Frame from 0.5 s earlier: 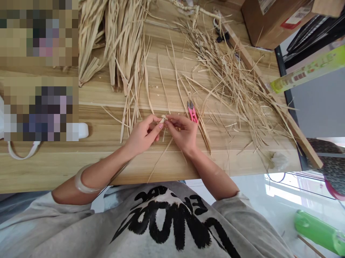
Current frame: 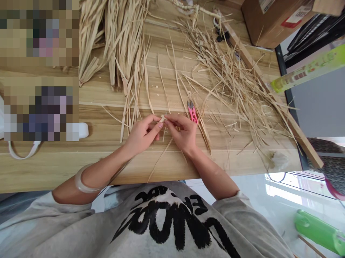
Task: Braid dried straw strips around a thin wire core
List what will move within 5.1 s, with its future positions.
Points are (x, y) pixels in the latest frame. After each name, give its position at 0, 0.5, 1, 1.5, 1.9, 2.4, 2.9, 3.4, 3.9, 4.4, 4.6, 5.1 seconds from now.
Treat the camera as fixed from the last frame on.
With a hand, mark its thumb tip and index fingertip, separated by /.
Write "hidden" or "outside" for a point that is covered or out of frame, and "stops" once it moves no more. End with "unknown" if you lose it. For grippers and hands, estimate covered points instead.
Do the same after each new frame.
left hand: (164, 123)/(163, 125) (164, 123)/(162, 119) (162, 122)/(163, 120) (161, 120)/(160, 118) (160, 121)/(160, 120) (160, 122)/(160, 120) (160, 119)/(158, 120) (164, 121)/(159, 122) (168, 123)/(162, 125) (167, 124)/(163, 126) (167, 124)/(163, 125) (168, 126)/(164, 127)
right hand: (165, 121)/(162, 119) (165, 122)/(161, 121) (160, 126)/(167, 126) (159, 129)/(166, 132) (158, 135)/(164, 136) (159, 135)/(163, 136) (172, 120)/(170, 121) (184, 109)/(181, 110) (164, 123)/(164, 122) (165, 120)/(167, 122) (167, 118)/(169, 120) (167, 118)/(164, 116)

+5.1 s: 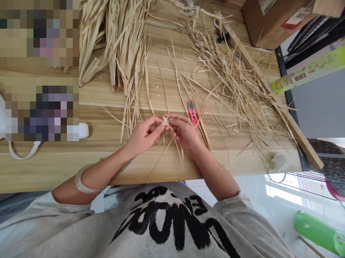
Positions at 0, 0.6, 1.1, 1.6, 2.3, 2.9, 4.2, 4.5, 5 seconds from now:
wire core with braided straw strips: (164, 122) (162, 119) (158, 117) (162, 120) (163, 122) (163, 122) (160, 120) (159, 119) (157, 117)
left hand: (168, 126)/(165, 127) (164, 122)/(161, 123) (161, 119)/(158, 119) (164, 124)/(162, 124) (164, 126)/(163, 125) (165, 126)/(166, 120) (163, 123)/(164, 119) (162, 122)/(163, 118) unknown
right hand: (168, 119)/(164, 116) (165, 118)/(164, 118) (165, 121)/(170, 127) (164, 122)/(164, 123) (163, 121)/(171, 125) (160, 121)/(169, 125) (164, 127)/(171, 128) (162, 127)/(173, 129) (167, 119)/(172, 123)

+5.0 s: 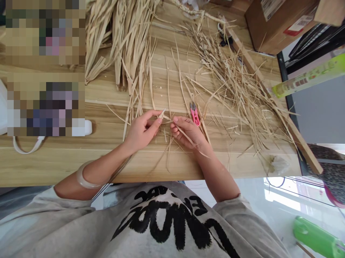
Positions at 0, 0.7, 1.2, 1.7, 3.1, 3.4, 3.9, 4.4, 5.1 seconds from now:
wire core with braided straw strips: (161, 117) (159, 115) (165, 120) (167, 123) (166, 121) (165, 121) (162, 117) stops
right hand: (170, 119)/(175, 123) (168, 121)/(163, 111) (166, 120)/(168, 123) (171, 120)/(169, 130) (169, 121)/(170, 118) (169, 121)/(167, 119) (164, 123)/(169, 125) (162, 135)/(169, 138) (161, 143)/(169, 144)

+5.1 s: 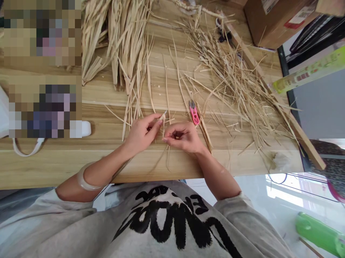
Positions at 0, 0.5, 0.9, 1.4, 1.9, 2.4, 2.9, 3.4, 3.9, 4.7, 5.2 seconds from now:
left hand: (164, 122)/(165, 118) (165, 122)/(166, 119) (164, 121)/(169, 119) (166, 125)/(169, 123) (166, 126)/(169, 124) (165, 126)/(168, 120) (166, 126)/(166, 126) (165, 126)/(166, 125) (162, 123)/(166, 119) (163, 122)/(167, 117) (161, 116)/(166, 120)
right hand: (160, 142)/(168, 143) (160, 144)/(169, 142) (173, 118)/(174, 119) (164, 119)/(168, 122) (166, 118)/(169, 123) (164, 119)/(167, 123) (166, 117)/(168, 122) (167, 117)/(168, 122) (167, 121)/(167, 116) (169, 129)/(159, 127) (168, 127)/(160, 126)

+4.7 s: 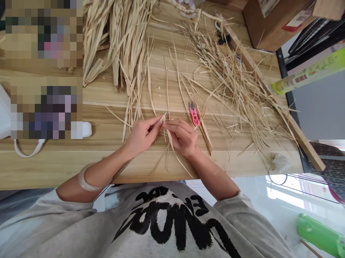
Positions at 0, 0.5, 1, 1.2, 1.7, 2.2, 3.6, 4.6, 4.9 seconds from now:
wire core with braided straw strips: (162, 119) (161, 118) (155, 126) (154, 129) (153, 129) (153, 128) (153, 130) (151, 134) (151, 134)
left hand: (163, 123)/(166, 118) (161, 117)/(166, 121) (162, 114)/(162, 127) (166, 116)/(161, 127) (163, 113)/(156, 131) (160, 113)/(163, 128) (156, 118)/(159, 130) (159, 116)/(161, 126) (160, 113)/(158, 127)

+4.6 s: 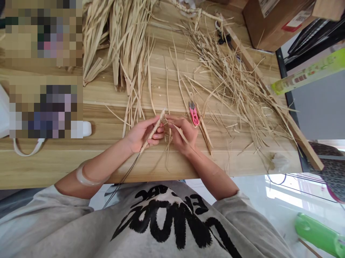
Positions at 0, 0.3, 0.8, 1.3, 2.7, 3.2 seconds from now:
left hand: (159, 116)/(161, 125) (160, 112)/(158, 127) (164, 110)/(158, 127) (156, 106)/(155, 130) (154, 112)/(152, 130) (156, 111)/(153, 129)
right hand: (170, 125)/(166, 125) (167, 126)/(163, 127) (168, 126)/(163, 127) (165, 128)/(160, 130) (162, 131)/(156, 132) (163, 133)/(156, 134)

